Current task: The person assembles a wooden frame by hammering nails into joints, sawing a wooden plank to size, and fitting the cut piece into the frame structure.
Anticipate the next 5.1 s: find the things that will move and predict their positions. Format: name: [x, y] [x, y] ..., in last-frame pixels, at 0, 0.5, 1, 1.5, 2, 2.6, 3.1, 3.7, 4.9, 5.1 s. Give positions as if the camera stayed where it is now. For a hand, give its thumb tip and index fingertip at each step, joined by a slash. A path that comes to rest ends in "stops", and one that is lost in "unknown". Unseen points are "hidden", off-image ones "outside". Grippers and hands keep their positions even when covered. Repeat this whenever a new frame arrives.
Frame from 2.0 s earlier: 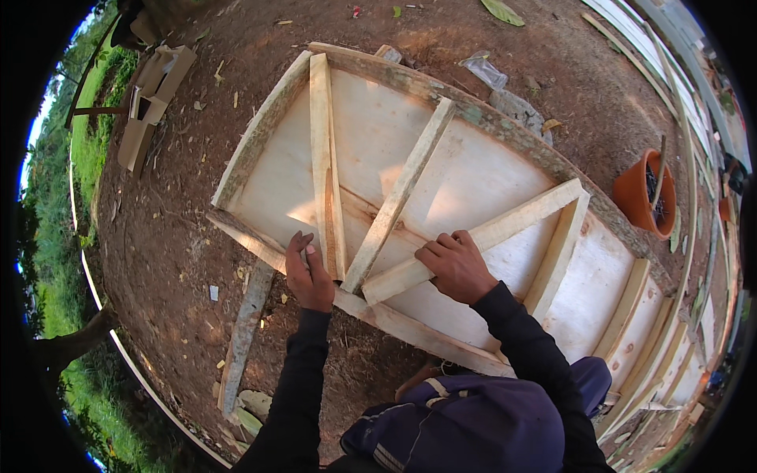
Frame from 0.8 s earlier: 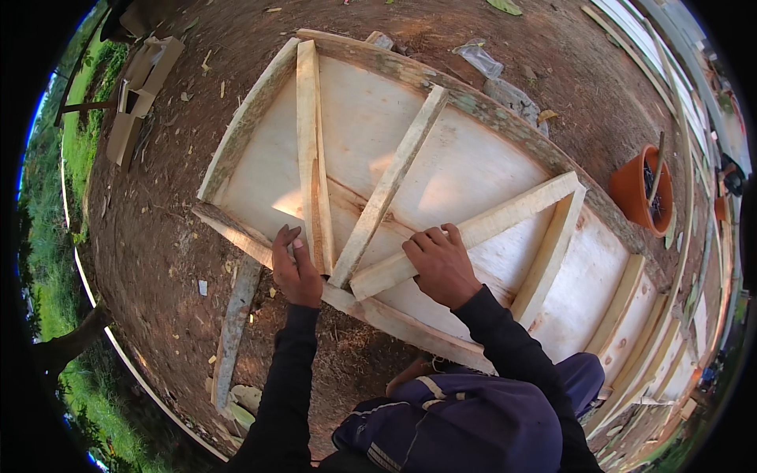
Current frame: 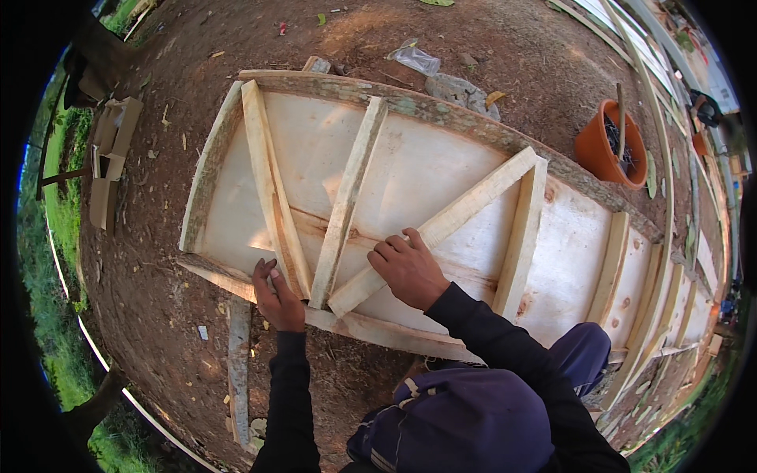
short pale wooden plank: [435, 229] [443, 226] [519, 94] [680, 258] [604, 265] [585, 263] [562, 244] [561, 224] [563, 238] [578, 262]
left hand: [272, 271]/[268, 261] [276, 264]/[267, 254] [275, 261]/[261, 250] [258, 256]/[248, 247] [257, 254]/[247, 245] [258, 259]/[247, 251] [258, 263]/[246, 257] [253, 279]/[242, 272] [255, 271]/[239, 265] [266, 256]/[244, 244]
right hand: [391, 270]/[378, 258] [366, 282]/[362, 275] [492, 158]/[544, 103] [704, 190]/[707, 185] [595, 192]/[619, 187] [570, 186]/[592, 182] [542, 200]/[560, 192] [543, 210]/[559, 207] [543, 206]/[556, 200] [545, 205]/[561, 194]

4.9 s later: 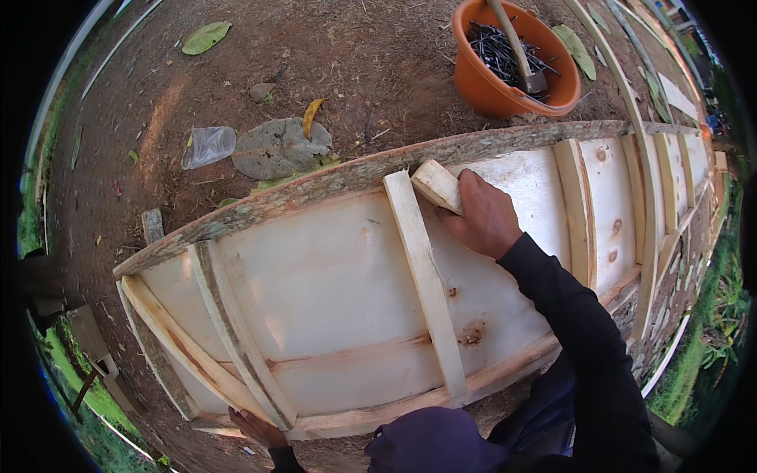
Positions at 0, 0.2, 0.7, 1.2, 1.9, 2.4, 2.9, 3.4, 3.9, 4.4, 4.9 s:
short pale wooden plank: [491, 236] [526, 253] [503, 248] [514, 255] [521, 259] [533, 269] [531, 273] [533, 272] [523, 255] [521, 256] [529, 268]
left hand: [238, 413]/[229, 406] [235, 401]/[219, 394] [406, 268]/[375, 229] [477, 244]/[480, 205] [475, 240]/[479, 202] [493, 262]/[528, 221] [505, 272]/[519, 250] [507, 271]/[519, 251] [517, 275]/[524, 253] [533, 296]/[530, 255] [542, 274]/[546, 243]
right hand: [446, 210]/[461, 190] [445, 212]/[461, 183] [535, 296]/[559, 268] [552, 311]/[569, 289] [552, 306]/[570, 280] [554, 292]/[560, 281] [551, 291]/[552, 287] [551, 293]/[553, 288] [536, 330]/[539, 330] [587, 363]/[590, 357] [586, 344]/[603, 326]

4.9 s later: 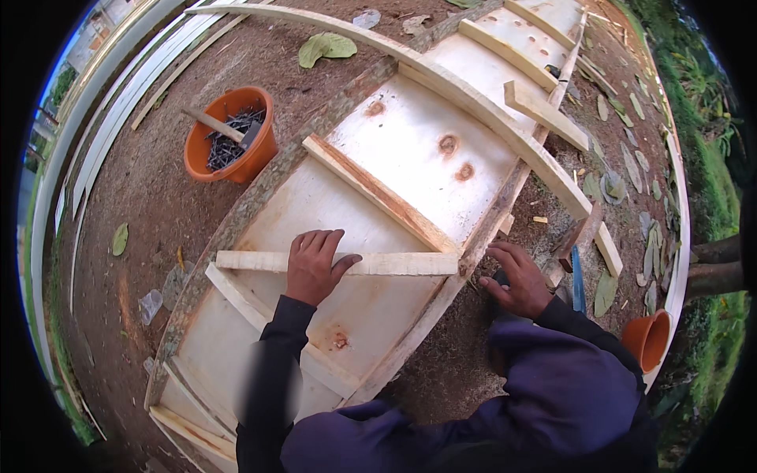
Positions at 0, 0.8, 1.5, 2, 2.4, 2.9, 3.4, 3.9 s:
short pale wooden plank: [337, 263] [334, 291] [327, 300] [329, 293] [329, 289] [331, 288] stops
left hand: [358, 258]/[340, 233] [282, 258]/[287, 267] [269, 263]/[272, 268] [270, 257]/[273, 261] [270, 256]/[272, 259] [271, 255]/[274, 259] [294, 251]/[294, 260] [300, 255]/[301, 261]
right hand: [484, 282]/[491, 251] [453, 286]/[448, 262] [470, 272]/[460, 245] [459, 273]/[457, 250] [459, 272]/[460, 251] [452, 277]/[466, 257] stops

